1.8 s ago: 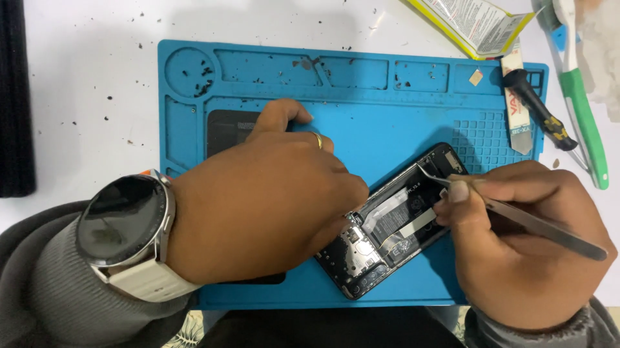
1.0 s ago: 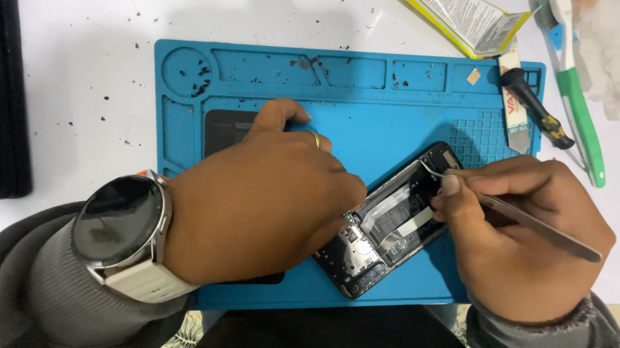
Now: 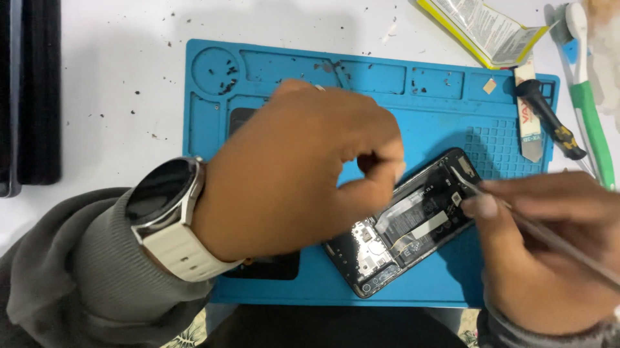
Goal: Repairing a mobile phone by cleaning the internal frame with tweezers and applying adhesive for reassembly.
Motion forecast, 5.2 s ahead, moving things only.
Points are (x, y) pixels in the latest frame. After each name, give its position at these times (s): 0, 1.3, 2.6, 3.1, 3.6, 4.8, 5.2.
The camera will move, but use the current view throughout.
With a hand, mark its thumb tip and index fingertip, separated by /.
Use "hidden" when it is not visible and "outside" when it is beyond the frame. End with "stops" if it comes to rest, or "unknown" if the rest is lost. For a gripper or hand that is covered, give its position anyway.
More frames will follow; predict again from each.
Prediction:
curved metal tweezers: (538, 230) (466, 257) (470, 250) (531, 236) (504, 240) (459, 253) (533, 205)
opened black smartphone: (405, 223) (413, 222) (409, 223) (413, 225) (411, 222) (436, 209) (438, 210)
left hand: (365, 165)/(359, 197) (356, 246)/(339, 217) (355, 246)/(347, 211) (352, 254)/(359, 214) (326, 270)/(366, 200) (349, 219)/(334, 215) (360, 241)/(350, 204)
right hand: (484, 185)/(523, 209) (417, 240)/(409, 245) (423, 218)/(435, 230) (483, 184)/(521, 195) (457, 207)/(491, 216) (404, 228)/(420, 235) (510, 214)/(515, 197)

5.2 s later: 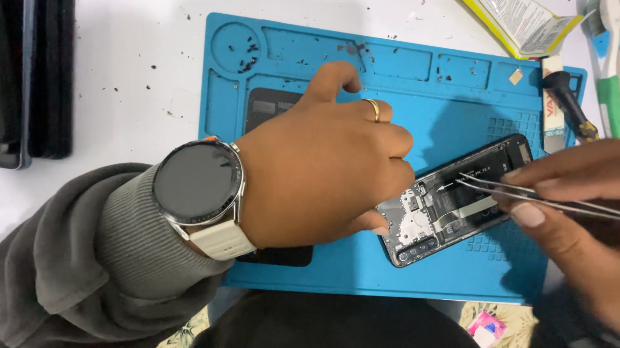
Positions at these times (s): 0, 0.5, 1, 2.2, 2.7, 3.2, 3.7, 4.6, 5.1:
curved metal tweezers: (547, 201) (525, 190) (509, 187) (509, 180) (506, 179) (509, 181) (497, 187) (491, 176) (486, 189)
left hand: (374, 230)/(366, 192) (370, 191)/(353, 191) (365, 181)/(348, 197) (364, 177)/(341, 185) (360, 191)/(340, 188) (351, 174)/(345, 186) (351, 182)/(336, 183) (328, 147)/(341, 189) (357, 179)/(343, 190)
right hand: (523, 209)/(528, 193) (493, 190)/(501, 180) (471, 192)/(468, 180) (476, 181)/(474, 181) (478, 180)/(481, 171) (480, 180)/(481, 174) (449, 187)/(442, 197) (438, 167)/(437, 182) (436, 190)/(419, 179)

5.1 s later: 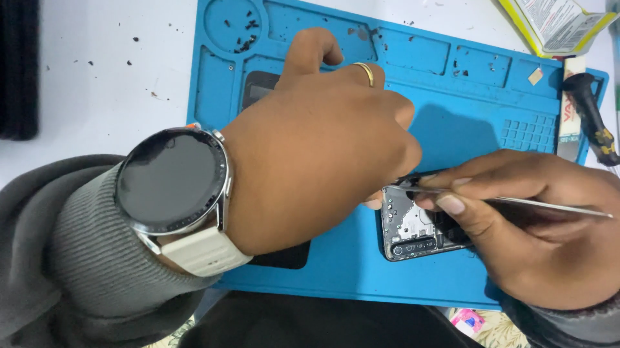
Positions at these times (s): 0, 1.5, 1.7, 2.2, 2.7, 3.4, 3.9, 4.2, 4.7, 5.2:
curved metal tweezers: (502, 199) (461, 255) (476, 262) (478, 248) (486, 253) (478, 248) (505, 249) (495, 239) (492, 235) (506, 232)
left hand: (361, 179)/(347, 191) (323, 150)/(329, 195) (353, 171)/(330, 189) (336, 167)/(335, 196) (349, 181)/(335, 193) (348, 178)/(332, 190) (351, 180)/(330, 189) (336, 166)/(332, 191) (357, 182)/(338, 192) (349, 180)/(333, 188)
right hand: (447, 196)/(429, 184) (432, 268)/(431, 231) (431, 238)/(445, 227) (442, 250)/(437, 219) (449, 252)/(425, 214) (427, 243)/(434, 217) (449, 230)/(439, 216) (439, 228)/(424, 209) (434, 214)/(424, 207) (440, 214)/(429, 203)

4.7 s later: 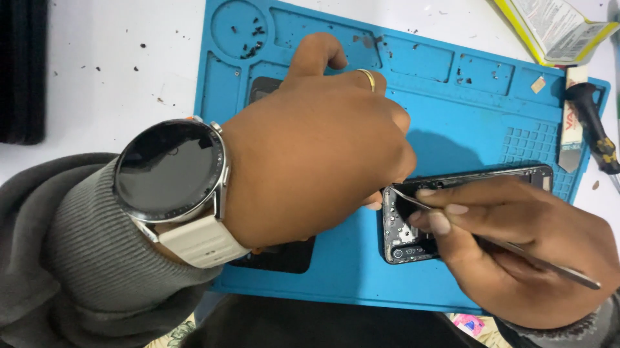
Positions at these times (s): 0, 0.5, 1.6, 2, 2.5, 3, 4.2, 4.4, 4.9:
curved metal tweezers: (496, 242) (510, 240) (521, 217) (514, 211) (568, 176) (574, 173) (576, 177) (574, 182) (556, 187)
left hand: (361, 187)/(343, 196) (354, 185)/(338, 192) (356, 179)/(339, 200) (359, 181)/(342, 199) (380, 231)/(422, 189) (395, 212)/(378, 191) (378, 147)/(390, 179) (414, 140)/(432, 137) (402, 120)/(441, 133)
right hand: (438, 220)/(427, 213) (444, 220)/(433, 209) (499, 255)/(456, 201) (457, 208)/(438, 189) (567, 169)/(564, 156) (588, 161)/(572, 148) (534, 150)/(535, 153) (529, 164)/(543, 153) (502, 175)/(507, 173)

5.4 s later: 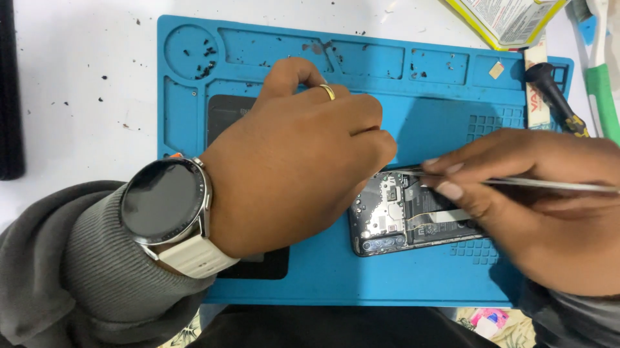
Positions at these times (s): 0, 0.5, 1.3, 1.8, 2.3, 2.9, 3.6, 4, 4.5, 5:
curved metal tweezers: (506, 181) (463, 202) (619, 107) (526, 125) (464, 137) stops
opened black smartphone: (434, 209) (435, 208) (441, 212) (441, 212) (440, 210) (395, 198) (395, 198) (395, 198) (395, 198) (400, 200)
black phone back cover: (249, 187) (249, 187) (249, 187) (249, 187) (255, 191) (262, 189) (271, 186) (269, 200) stops
yellow and white glue tube: (502, 15) (502, 15) (502, 15) (502, 15) (502, 15) (502, 15) outside (569, 15) (520, 39) (526, 39)
small white glue cap: hidden hidden outside outside outside outside (382, 23) (397, 72) (383, 49) hidden
left hand: (353, 147)/(348, 176) (358, 176)/(350, 180) (409, 144)/(394, 159) (339, 66)/(321, 13) (261, 202)/(252, 92) (279, 149)/(295, 65) (326, 77)/(331, 2) (377, 75)/(412, 9) (376, 47)/(381, 52) (356, 225)/(312, 215)
right hand: (441, 175)/(434, 178) (411, 209)/(399, 198) outside (489, 137)/(503, 58) (429, 267)/(425, 159) (484, 79)/(584, 5) outside outside/(607, 64) (527, 66)/outside (568, 2)/(531, 7)

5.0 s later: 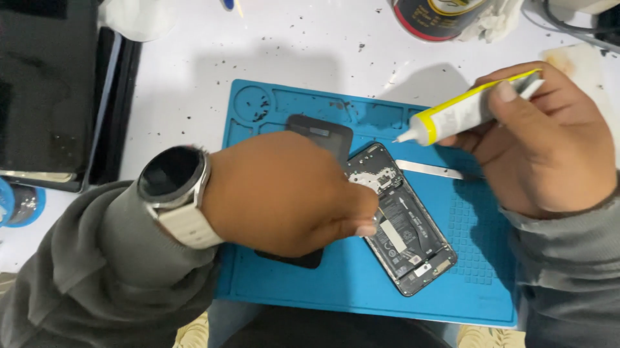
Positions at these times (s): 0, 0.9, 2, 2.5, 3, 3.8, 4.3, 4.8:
opened black smartphone: (398, 219) (404, 214) (411, 213) stops
black phone back cover: (305, 189) (285, 176) (287, 199) stops
yellow and white glue tube: (470, 109) (507, 141) (458, 147) (467, 144) (474, 142) (500, 133) (514, 131) (516, 148)
left hand: (364, 228)/(331, 222) (365, 205)/(342, 188) (353, 140)/(336, 128) (350, 143)/(332, 137) (347, 145)/(330, 139) (343, 143)/(324, 143) (343, 140)/(322, 142) (344, 141)/(329, 139)
right hand: (496, 89)/(478, 89) (532, 122)/(502, 110) (450, 142)/(475, 122) (459, 131)/(479, 117) (463, 131)/(478, 123) (494, 114)/(518, 111) (512, 111)/(526, 106) (513, 120)/(529, 126)

